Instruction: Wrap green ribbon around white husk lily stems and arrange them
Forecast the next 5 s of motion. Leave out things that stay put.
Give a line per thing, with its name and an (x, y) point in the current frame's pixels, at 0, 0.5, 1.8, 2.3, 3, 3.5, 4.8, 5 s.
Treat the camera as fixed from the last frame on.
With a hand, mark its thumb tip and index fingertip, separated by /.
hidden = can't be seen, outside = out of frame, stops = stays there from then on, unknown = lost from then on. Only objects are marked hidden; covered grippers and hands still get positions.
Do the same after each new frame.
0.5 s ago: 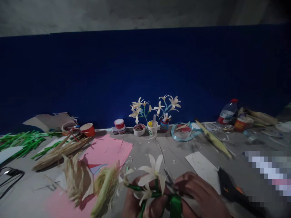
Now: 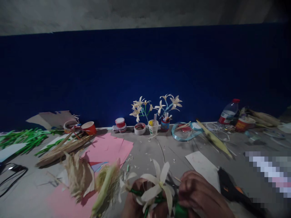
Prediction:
white husk lily bunch with green stems: (152, 191) (156, 196) (165, 171) (165, 163) (177, 155) (184, 149) (190, 145) (190, 143)
green ribbon: (180, 210) (185, 209) (187, 194) (180, 189) (188, 177) (197, 176) (200, 172) (203, 173)
right hand: (184, 202)/(185, 211) (178, 203)/(180, 199) (180, 184)/(183, 184) (177, 178)/(181, 177) (187, 170)/(189, 167) (194, 164)/(196, 161) (197, 159)/(198, 156) (202, 163)/(197, 157)

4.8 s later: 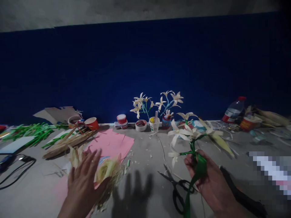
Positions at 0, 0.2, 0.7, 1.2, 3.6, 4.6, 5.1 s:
white husk lily bunch with green stems: (190, 142) (189, 140) (191, 145) (218, 140) (214, 140) (198, 150) (185, 150)
green ribbon: (199, 170) (202, 171) (200, 174) (221, 172) (209, 184) (209, 176) (198, 181)
left hand: (105, 170)/(103, 160) (114, 176)/(121, 168) (184, 173)/(184, 167) (129, 163)/(129, 169) (43, 215)/(100, 179) (176, 190)/(180, 188) (186, 172)/(181, 162)
right hand: (196, 157)/(198, 154) (200, 161)/(197, 155) (197, 167)/(195, 159) (221, 157)/(216, 152) (217, 155)/(218, 153) (203, 165)/(207, 160) (189, 169)/(196, 164)

